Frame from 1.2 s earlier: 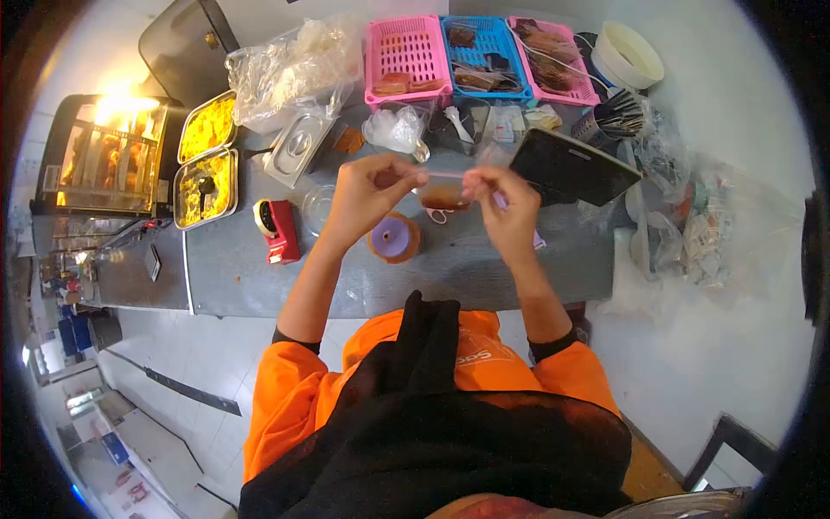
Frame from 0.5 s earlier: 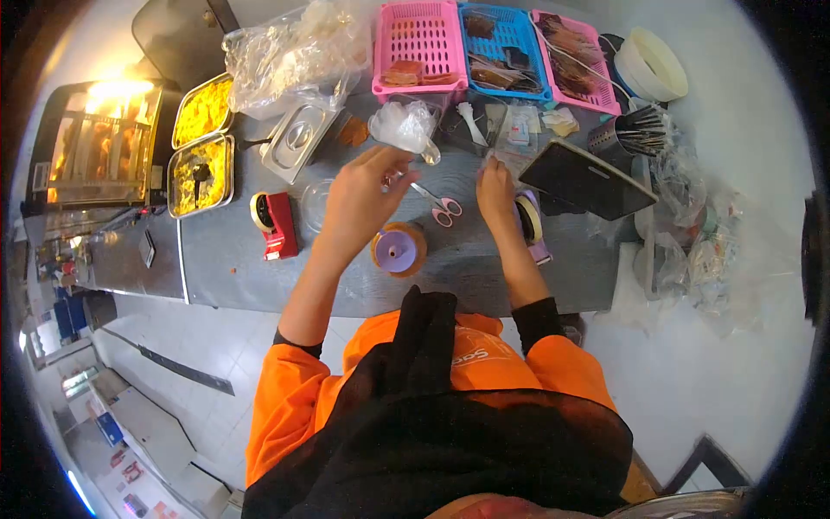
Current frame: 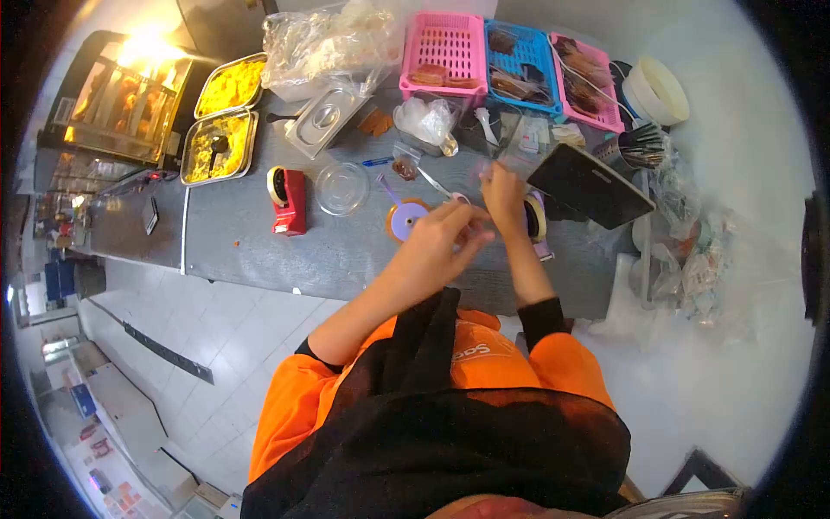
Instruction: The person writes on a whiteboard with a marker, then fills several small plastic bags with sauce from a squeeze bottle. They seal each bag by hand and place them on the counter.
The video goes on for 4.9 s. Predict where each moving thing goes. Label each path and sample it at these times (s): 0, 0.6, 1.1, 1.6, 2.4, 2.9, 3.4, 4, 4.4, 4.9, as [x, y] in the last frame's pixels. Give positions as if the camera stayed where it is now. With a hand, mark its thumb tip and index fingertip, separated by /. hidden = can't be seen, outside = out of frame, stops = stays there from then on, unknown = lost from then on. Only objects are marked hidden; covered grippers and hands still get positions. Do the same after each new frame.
sauce squeeze bottle with purple cap: [406, 221] [406, 221] [406, 221] [406, 221] [397, 191] [395, 195] [421, 195] [368, 206] [373, 199] [373, 199]
small clear zip bag: [488, 169] [496, 236] [508, 244] [463, 258] [360, 253] [354, 237] [358, 221] [306, 208] [388, 232] [432, 285]
left hand: [486, 236]/[486, 216] [511, 260]/[507, 254] [521, 297]/[515, 298] [475, 310]/[472, 282] [334, 305]/[320, 266] [295, 286]/[304, 247] [295, 265]/[315, 236] [203, 240]/[279, 195] [339, 247]/[344, 232] [436, 293]/[437, 288]
right hand: [490, 175]/[494, 174] [550, 247]/[567, 238] [520, 286]/[525, 288] [458, 294]/[469, 256] [385, 221]/[336, 211] [351, 227]/[298, 221] [378, 217]/[326, 199] [324, 222]/[367, 190] [362, 261]/[370, 252] [460, 303]/[462, 299]

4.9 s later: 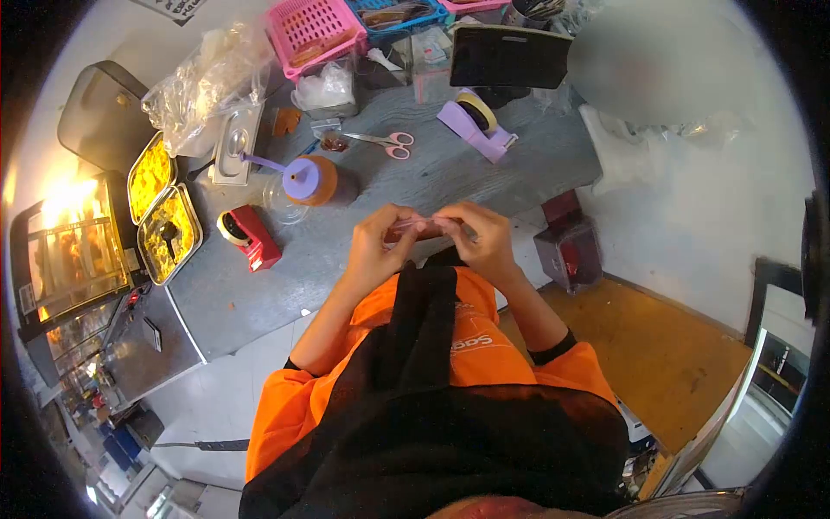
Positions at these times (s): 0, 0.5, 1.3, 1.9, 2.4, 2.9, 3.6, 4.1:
sauce squeeze bottle with purple cap: [315, 180] [315, 180] [315, 180] [315, 180] [315, 180] [313, 181] [251, 179] [279, 179]
small clear zip bag: [418, 228] [376, 131] [366, 114] [366, 114] [366, 114] [366, 114] hidden hidden
small clear zip bag: hidden [484, 171] [390, 209] [348, 256] [346, 246] [278, 250] [266, 261] [273, 250]
left hand: [417, 227]/[414, 222] [392, 143]/[383, 134] [383, 221]/[382, 219] [335, 267]/[334, 268] [349, 280]/[341, 275] [278, 254]/[255, 236] [268, 286]/[252, 251] [273, 278]/[265, 242]
right hand: [444, 221]/[443, 217] [493, 165]/[498, 166] [388, 209]/[398, 196] [342, 271]/[347, 266] [346, 232]/[347, 222] [296, 212]/[324, 155] [270, 182]/[221, 217] [295, 176]/[238, 203]

